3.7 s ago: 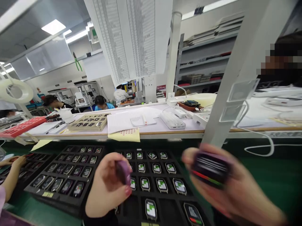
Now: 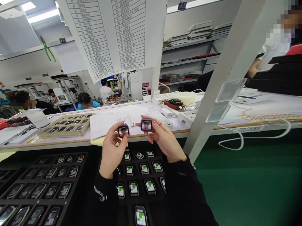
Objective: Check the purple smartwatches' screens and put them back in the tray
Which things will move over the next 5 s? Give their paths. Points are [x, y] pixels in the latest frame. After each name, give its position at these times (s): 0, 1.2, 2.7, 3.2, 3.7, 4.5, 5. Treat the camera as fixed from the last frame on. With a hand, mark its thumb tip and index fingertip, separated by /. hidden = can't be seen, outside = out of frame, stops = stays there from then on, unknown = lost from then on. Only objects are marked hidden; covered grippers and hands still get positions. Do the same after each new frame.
purple smartwatch: [123, 131] [115, 164] hidden hidden hidden [122, 221] [122, 221]
purple smartwatch: [146, 125] [143, 131] [120, 123] [119, 124] [120, 123] [124, 168] [122, 169]
left hand: [128, 135]/[123, 123] [119, 170]/[116, 155] unknown
right hand: [151, 120]/[142, 117] [146, 126]/[138, 122] [121, 117]/[117, 119] [119, 120]/[117, 121] [122, 118]/[118, 120] [123, 161]/[122, 160] [128, 174]/[127, 176]

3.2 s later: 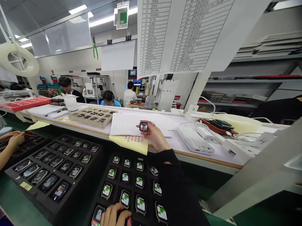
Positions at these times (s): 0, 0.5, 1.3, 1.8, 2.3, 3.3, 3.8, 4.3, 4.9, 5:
purple smartwatch: [143, 126] [144, 126] [139, 174] [137, 174] [141, 176] [139, 124] [141, 124] [158, 138] [168, 129] [162, 126]
right hand: [145, 122]/[141, 122] [148, 122]/[143, 122] [141, 166]/[138, 165] [144, 182]/[143, 184] [148, 189]/[146, 190] unknown

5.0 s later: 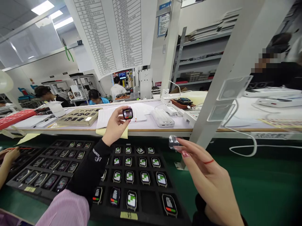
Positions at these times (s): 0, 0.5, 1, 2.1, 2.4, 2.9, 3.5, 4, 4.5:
purple smartwatch: [127, 114] [124, 114] [122, 115] [121, 119] [127, 128] [144, 162] stops
clear protective film: [174, 143] [173, 144] [172, 143] [170, 143] [169, 146] [153, 163] [146, 165] stops
left hand: [131, 121]/[128, 109] [127, 121]/[124, 109] [127, 122]/[123, 111] [125, 123]/[122, 114] [131, 134]/[129, 123] [148, 175]/[144, 151] [149, 177]/[145, 153] stops
right hand: [183, 153]/[179, 142] [184, 154]/[179, 143] [183, 152]/[178, 142] [180, 152]/[175, 142] [178, 152]/[174, 145] [158, 159]/[155, 158] [151, 163]/[150, 166] stops

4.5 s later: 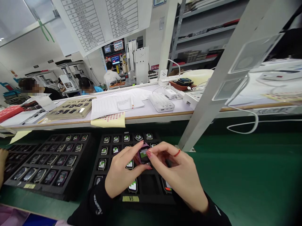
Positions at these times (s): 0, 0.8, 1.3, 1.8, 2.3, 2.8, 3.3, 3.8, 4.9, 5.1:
purple smartwatch: [144, 154] [143, 155] [142, 154] [141, 155] [141, 158] [152, 181] [145, 185] stops
light-cased smartwatch: [133, 186] [133, 186] [133, 186] [133, 186] [133, 186] [133, 186] [133, 186] [131, 184] [126, 170] [128, 167]
light-cased smartwatch: [102, 164] [102, 164] [102, 164] [102, 164] [102, 164] [102, 164] [102, 164] [102, 164] [108, 163] [115, 162]
left hand: [150, 166]/[146, 142] [149, 165]/[145, 143] [146, 163]/[144, 142] [142, 163]/[141, 141] [141, 167]/[141, 147] [153, 192]/[153, 173] [120, 171]/[120, 172] [102, 159]/[103, 160] [107, 152]/[111, 153] [118, 163]/[120, 155]
right hand: [150, 152]/[149, 155] [150, 151]/[149, 154] [143, 152]/[136, 145] [144, 155]/[135, 144] [154, 149]/[146, 139] [173, 146]/[164, 141] [140, 169]/[134, 168] [135, 176]/[136, 184] [124, 163]/[123, 163] [125, 167]/[124, 161]

